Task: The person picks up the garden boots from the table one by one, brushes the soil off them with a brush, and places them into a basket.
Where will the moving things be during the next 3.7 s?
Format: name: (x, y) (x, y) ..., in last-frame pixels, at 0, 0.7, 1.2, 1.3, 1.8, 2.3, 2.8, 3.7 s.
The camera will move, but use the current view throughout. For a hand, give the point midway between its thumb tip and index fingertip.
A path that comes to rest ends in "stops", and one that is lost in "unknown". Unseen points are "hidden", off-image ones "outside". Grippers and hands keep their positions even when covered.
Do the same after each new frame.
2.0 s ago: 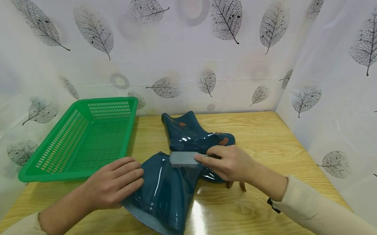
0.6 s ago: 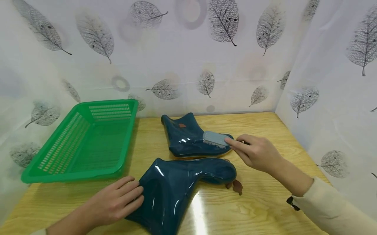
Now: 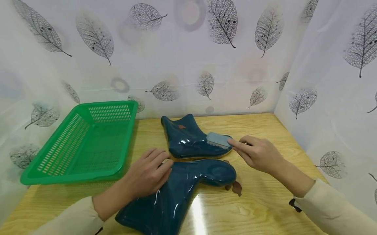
dark teal rubber boot: (176, 187) (176, 187) (177, 186) (177, 185) (178, 183) (172, 185) (165, 184) (125, 128)
gray-blue scrub brush: (223, 141) (226, 142) (226, 141) (226, 141) (228, 142) (230, 140) (232, 138) (239, 135)
left hand: (171, 167) (159, 223) (162, 209) (162, 202) (160, 212) (152, 164) (154, 140) (87, 85)
right hand: (231, 146) (235, 147) (235, 147) (235, 147) (236, 148) (238, 146) (241, 145) (247, 142)

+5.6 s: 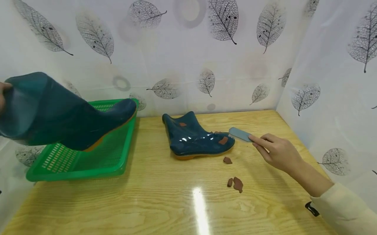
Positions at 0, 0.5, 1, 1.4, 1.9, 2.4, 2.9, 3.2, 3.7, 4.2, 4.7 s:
dark teal rubber boot: hidden (82, 123) (118, 128) (115, 124) (86, 134) stops
gray-blue scrub brush: (243, 135) (244, 136) (241, 135) (240, 136) (239, 136) (239, 136) (237, 136) (234, 137) (233, 136) (231, 139) (231, 139)
right hand: (252, 143) (253, 143) (250, 143) (249, 143) (248, 144) (247, 143) (245, 143) (241, 143) (239, 142) (237, 145) (237, 146)

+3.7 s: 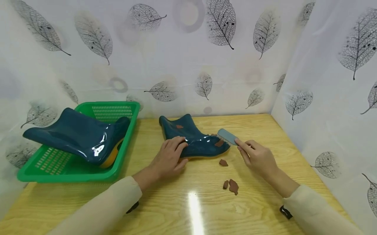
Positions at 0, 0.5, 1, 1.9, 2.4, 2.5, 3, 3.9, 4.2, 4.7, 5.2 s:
gray-blue scrub brush: (231, 138) (228, 142) (228, 142) (227, 147) (231, 150) (231, 148) (237, 151) (240, 142) (231, 146) (238, 144) (246, 147)
right hand: (236, 145) (234, 148) (235, 149) (234, 154) (238, 157) (238, 156) (244, 157) (246, 151) (240, 152) (246, 151) (252, 153)

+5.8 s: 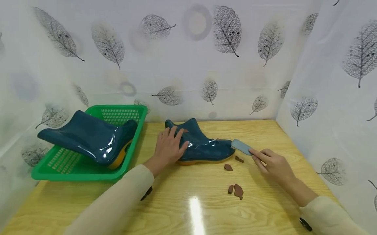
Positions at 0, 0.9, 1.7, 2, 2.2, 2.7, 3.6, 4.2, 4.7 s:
dark teal rubber boot: (195, 143) (195, 143) (194, 148) (193, 155) (193, 160) (190, 165) (190, 169) stops
gray-blue scrub brush: (244, 148) (242, 147) (244, 149) (246, 147) (246, 147) (234, 144) (180, 160) stops
left hand: (185, 136) (181, 129) (175, 145) (176, 158) (179, 171) (179, 179) (180, 184) stops
right hand: (251, 155) (248, 154) (252, 155) (253, 154) (253, 153) (239, 151) (186, 162) stops

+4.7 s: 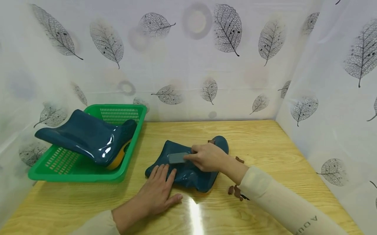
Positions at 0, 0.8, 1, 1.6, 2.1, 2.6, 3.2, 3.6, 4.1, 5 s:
gray-blue scrub brush: (181, 158) (181, 155) (184, 153) (181, 156) (183, 159) (184, 155) (181, 157) (181, 155) (181, 159) (191, 138)
right hand: (187, 159) (187, 158) (187, 157) (188, 158) (188, 160) (189, 159) (189, 159) (188, 158) (188, 159) (194, 143)

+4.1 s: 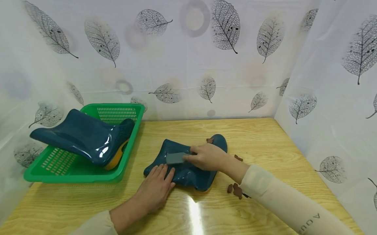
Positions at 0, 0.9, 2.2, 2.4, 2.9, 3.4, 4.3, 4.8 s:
dark teal rubber boot: (188, 166) (188, 165) (188, 165) (188, 164) (188, 165) (190, 164) (182, 149) (184, 154)
gray-blue scrub brush: (180, 158) (189, 137) (211, 127) (212, 131) (211, 135) (216, 131) (221, 131) (223, 133)
left hand: (175, 178) (174, 177) (174, 177) (174, 177) (172, 176) (154, 162) (154, 143) (165, 143)
right hand: (186, 158) (192, 143) (215, 131) (217, 136) (216, 139) (222, 135) (226, 135) (228, 137)

